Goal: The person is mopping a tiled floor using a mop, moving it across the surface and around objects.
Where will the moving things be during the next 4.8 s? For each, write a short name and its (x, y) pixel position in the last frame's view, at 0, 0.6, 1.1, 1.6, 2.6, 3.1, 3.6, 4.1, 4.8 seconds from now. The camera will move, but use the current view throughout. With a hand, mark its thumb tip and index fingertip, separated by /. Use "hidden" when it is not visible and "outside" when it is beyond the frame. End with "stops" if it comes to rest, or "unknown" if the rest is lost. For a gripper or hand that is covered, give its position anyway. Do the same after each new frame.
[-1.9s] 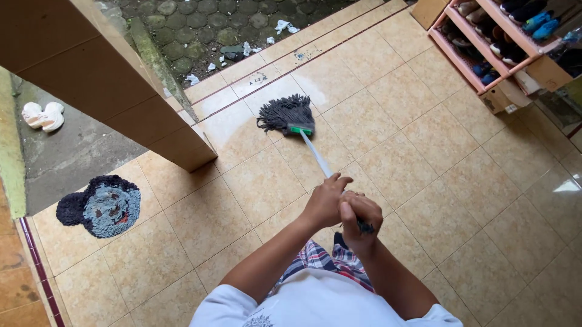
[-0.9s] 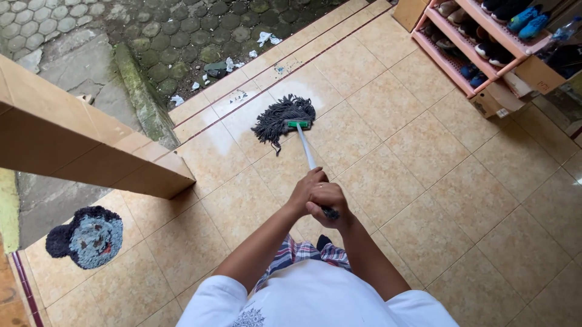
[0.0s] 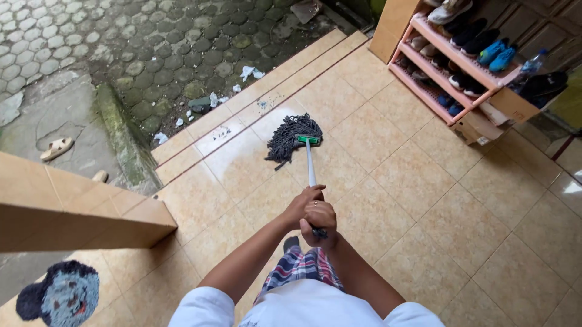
string mop with grey head and silver handle: (309, 156) (303, 133) (302, 110) (313, 115) (382, 97) (404, 116) (411, 106) (413, 54) (411, 8)
left hand: (322, 212)/(320, 205) (340, 183)/(337, 174) (317, 166)/(312, 161) (315, 168)/(323, 162) (386, 147)/(381, 143) (403, 167)/(405, 160) (416, 162)/(415, 156) (414, 113)/(412, 113) (420, 67)/(417, 63)
right hand: (304, 220)/(310, 223) (330, 167)/(325, 173) (282, 162)/(290, 168) (286, 163)/(292, 168) (380, 142)/(385, 149) (417, 151)/(419, 158) (430, 146)/(429, 152) (417, 96)/(421, 102) (425, 36)/(429, 43)

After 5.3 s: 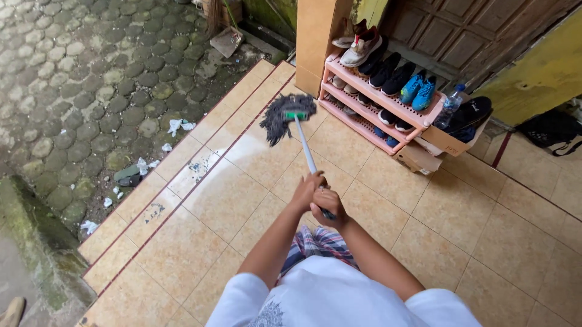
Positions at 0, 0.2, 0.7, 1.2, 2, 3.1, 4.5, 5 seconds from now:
string mop with grey head and silver handle: (302, 136) (304, 131) (318, 120) (353, 117) (388, 132) (398, 159) (427, 227) (474, 231)
left hand: (327, 192)/(325, 187) (329, 189)/(324, 188) (343, 174)/(342, 167) (383, 164)/(380, 157) (423, 174)/(418, 168) (430, 203)/(426, 198) (457, 264)/(451, 260) (503, 270)/(488, 267)
right hand: (312, 204)/(317, 206) (312, 206)/(319, 210) (344, 181)/(349, 184) (406, 163)/(406, 164) (465, 174)/(467, 178) (477, 219)/(484, 219) (512, 312)/(516, 311) (559, 321)/(571, 321)

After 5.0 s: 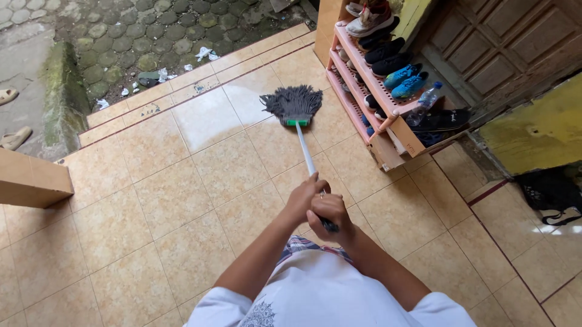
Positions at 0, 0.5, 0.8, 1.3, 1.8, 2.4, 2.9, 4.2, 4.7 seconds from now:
string mop with grey head and silver handle: (302, 141) (327, 147) (342, 168) (373, 198) (378, 181) (379, 176) (401, 217) (343, 258) (323, 306)
left hand: (330, 198)/(324, 195) (353, 204)/(345, 195) (378, 218)/(371, 210) (400, 243)/(390, 241) (390, 228)/(391, 224) (405, 229)/(401, 219) (453, 270)/(448, 263) (389, 286)/(384, 277) outside/(368, 322)
right hand: (312, 212)/(323, 217) (342, 220)/(348, 224) (380, 241)/(383, 244) (403, 274)/(412, 281) (400, 255)/(411, 259) (427, 243)/(424, 249) (496, 301)/(491, 302) (408, 324)/(407, 326) outside

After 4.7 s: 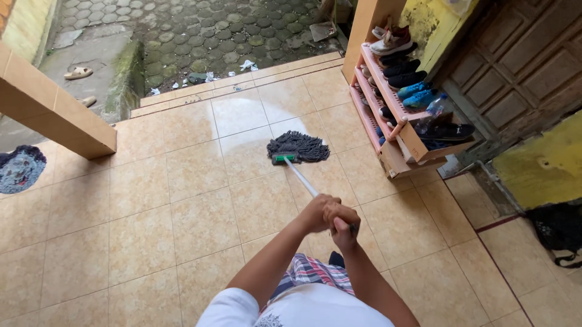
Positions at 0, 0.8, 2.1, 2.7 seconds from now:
string mop with grey head and silver handle: (297, 174) (267, 187) (297, 243) (300, 264)
left hand: (340, 220)/(335, 212) (304, 241)/(298, 236) (328, 300)/(329, 293) outside
right hand: (335, 219)/(335, 226) (286, 250)/(288, 253) (321, 323)/(324, 326) outside

